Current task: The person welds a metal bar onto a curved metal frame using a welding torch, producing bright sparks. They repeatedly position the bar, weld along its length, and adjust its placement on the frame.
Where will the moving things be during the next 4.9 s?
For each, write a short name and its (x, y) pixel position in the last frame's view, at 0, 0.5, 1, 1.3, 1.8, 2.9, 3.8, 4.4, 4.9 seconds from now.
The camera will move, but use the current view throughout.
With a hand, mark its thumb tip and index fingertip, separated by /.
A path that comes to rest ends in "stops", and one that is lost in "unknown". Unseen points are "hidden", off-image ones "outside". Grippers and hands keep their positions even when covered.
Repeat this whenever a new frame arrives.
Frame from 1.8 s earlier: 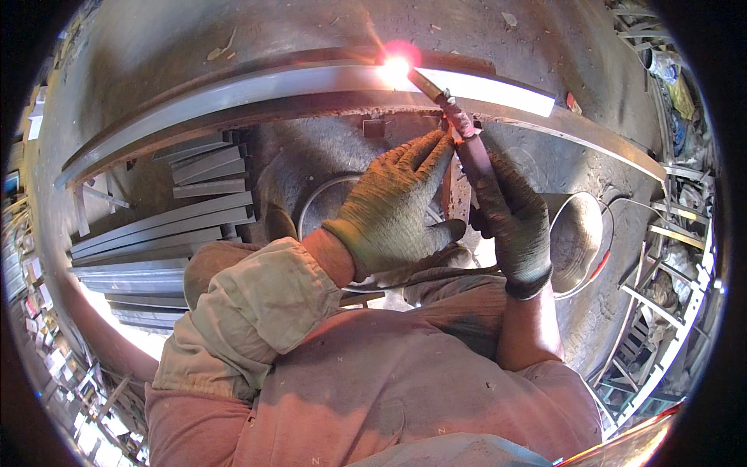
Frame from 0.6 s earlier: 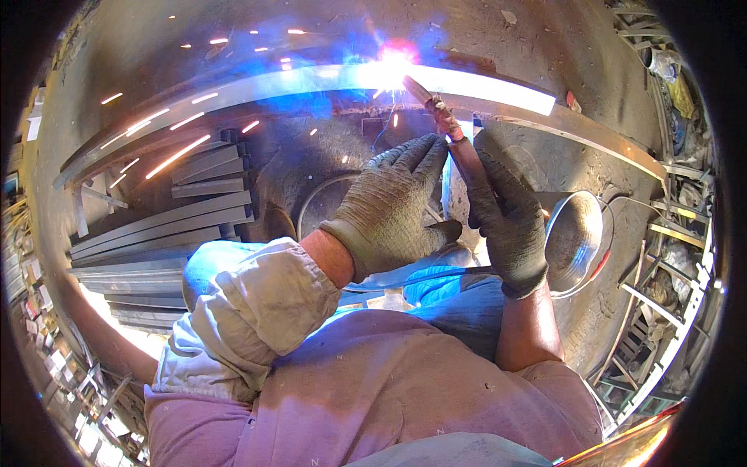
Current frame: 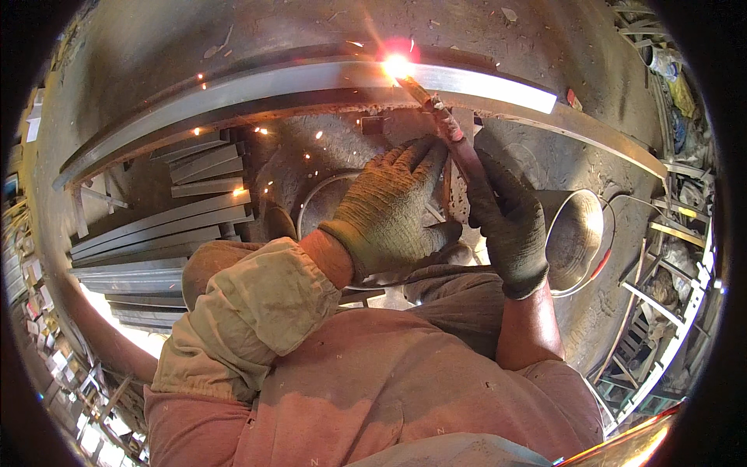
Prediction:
welding torch with red handle: (456, 137) (455, 138) (455, 140) (454, 142) (453, 142) (450, 144) (450, 144) (509, 126) (511, 125)
left hand: (449, 228)/(441, 136) (453, 232)/(442, 137) (451, 229)/(444, 140) (454, 235)/(439, 142) (454, 236)/(441, 144) (453, 237)/(442, 148) (447, 234)/(447, 146) (312, 112)/(313, 61) (245, 100)/(240, 75)
right hand: (471, 179)/(468, 157) (471, 179)/(471, 158) (471, 179)/(467, 159) (468, 183)/(468, 164) (469, 183)/(469, 165) (468, 185)/(462, 164) (470, 184)/(465, 164) (511, 164)/(511, 137) (512, 165)/(509, 139)

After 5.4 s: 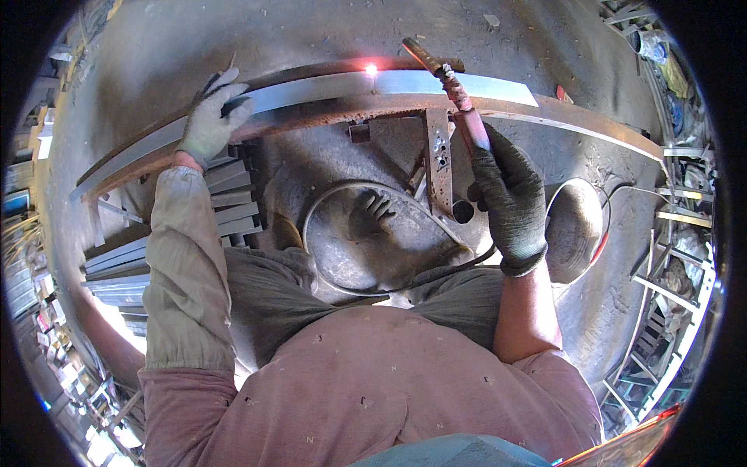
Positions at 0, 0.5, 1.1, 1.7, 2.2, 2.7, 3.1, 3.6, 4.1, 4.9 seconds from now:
welding torch with red handle: (469, 117) (460, 117) (437, 131) (434, 128) (434, 128) (436, 131) (436, 131) (435, 132) stops
left hand: (245, 108)/(239, 85) (251, 115)/(244, 85) (427, 214)/(419, 135) (438, 209)/(425, 131) (443, 208)/(425, 132) (440, 212)/(425, 135) (441, 211)/(425, 136) (437, 213)/(424, 132) stops
right hand: (474, 152)/(473, 134) (468, 155)/(472, 131) (454, 167)/(456, 146) (451, 165)/(451, 145) (451, 163)/(449, 145) (451, 165)/(450, 146) (451, 165)/(449, 148) stops

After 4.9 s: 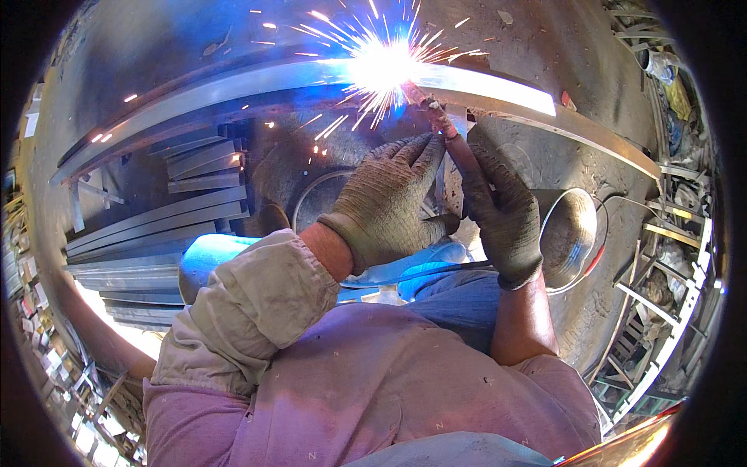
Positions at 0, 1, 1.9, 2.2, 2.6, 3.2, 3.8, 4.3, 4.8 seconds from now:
welding torch with red handle: (452, 135) (450, 138) (450, 138) (449, 139) (448, 140) (449, 140) (464, 136) (487, 119) (490, 122)
left hand: (449, 222)/(442, 135) (447, 223)/(439, 145) (449, 226)/(441, 147) (451, 226)/(446, 141) (450, 226)/(443, 140) (450, 229)/(437, 145) (419, 209)/(419, 137) (248, 89)/(249, 56) (249, 95)/(255, 67)
right hand: (467, 172)/(462, 153) (466, 177)/(466, 158) (467, 178)/(465, 160) (466, 178)/(465, 160) (465, 179)/(465, 160) (467, 179)/(464, 159) (475, 170)/(475, 145) (492, 157)/(493, 133) (494, 160)/(492, 137)

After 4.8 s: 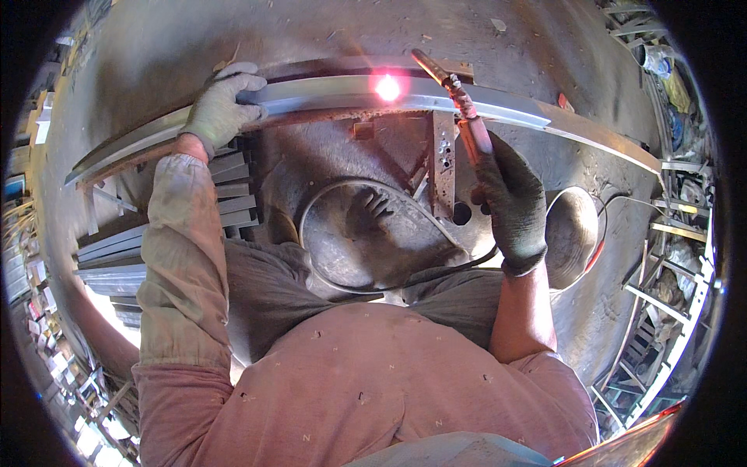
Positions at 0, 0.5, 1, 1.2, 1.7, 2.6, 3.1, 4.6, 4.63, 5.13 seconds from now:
welding torch with red handle: (474, 123) (458, 126) (452, 128) (452, 128) (452, 128) (563, 183) (493, 219) (400, 194) (399, 193) (388, 158)
long square steel tube with welded joint: (292, 96) (292, 89) (292, 89) (292, 89) (292, 89) (292, 89) (292, 89) (261, 90) stops
left hand: (256, 109)/(261, 83) (255, 91)/(256, 73) (426, 213)/(442, 141) (425, 213)/(442, 144) (421, 217)/(438, 147) (363, 259)/(379, 197) (322, 188)/(321, 129) (253, 156)/(241, 107) (250, 156)/(236, 108) (242, 164)/(231, 119)
right hand: (478, 157)/(478, 137) (467, 160)/(469, 142) (463, 165)/(464, 149) (463, 164)/(463, 148) (462, 161)/(462, 145) (564, 202)/(556, 195) (470, 211)/(490, 205) (402, 217)/(405, 194) (403, 211)/(406, 189) (393, 184)/(380, 148)

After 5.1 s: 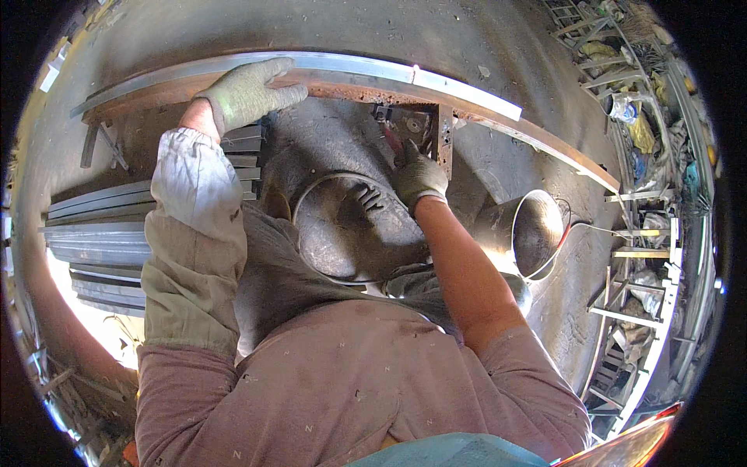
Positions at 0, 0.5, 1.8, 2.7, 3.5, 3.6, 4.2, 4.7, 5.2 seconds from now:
long square steel tube with welded joint: (313, 61) (317, 67) (307, 59) (321, 45) (292, 6) stops
plain gray square steel tube: hidden hidden hidden hidden (144, 313) (144, 313) (144, 313) (148, 316) (115, 297)
left hand: (300, 96)/(292, 69) (241, 71)/(237, 72) (223, 25)/(240, 27) (255, 10)/(272, 19) (194, 288)/(193, 294) (205, 314)/(203, 325) (241, 305)/(241, 313) (237, 305)/(240, 306) (137, 276)/(152, 257)
right hand: (397, 161)/(390, 133) (469, 111)/(471, 107) (570, 192)/(561, 195) (627, 174)/(613, 167) (482, 22)/(470, 11) (451, 54)/(433, 45) (429, 191)/(418, 183) (421, 190)/(412, 183) (313, 206)/(283, 172)

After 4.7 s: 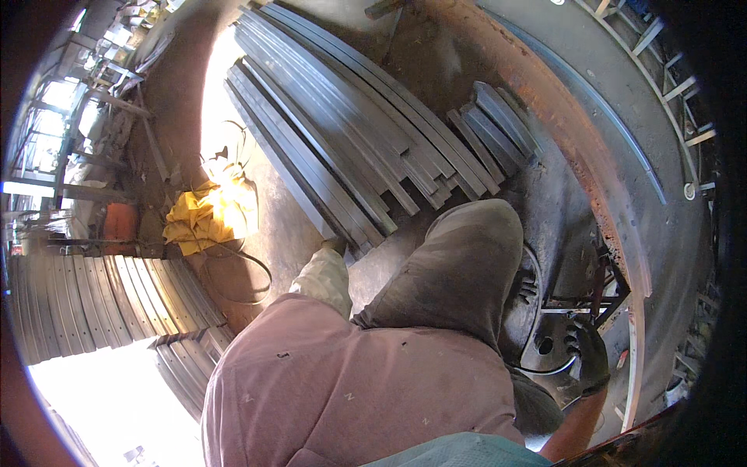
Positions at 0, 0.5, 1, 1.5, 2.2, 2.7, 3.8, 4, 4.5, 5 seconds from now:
plain gray square steel tube: (277, 163) (299, 129) (358, 157) (409, 144) (552, 129) (535, 94) (500, 68) (526, 80) stops
left hand: (352, 238)/(350, 240) (361, 148)/(381, 150) (344, 146)/(392, 146) (344, 99)/(354, 99) (502, 76)/(507, 84) (503, 50)/(504, 55) (475, 61)/(474, 58) (495, 76)/(495, 75) (463, 121)/(461, 113) (475, 137)/(477, 134)
right hand: (580, 330)/(575, 318) (570, 293)/(579, 255) (469, 221)/(481, 188) (569, 285)/(593, 246) (586, 305)/(614, 280) (580, 175)/(583, 160) (601, 357)/(611, 347) (593, 326)/(605, 307) (557, 335)/(566, 309) (546, 334)/(560, 310)

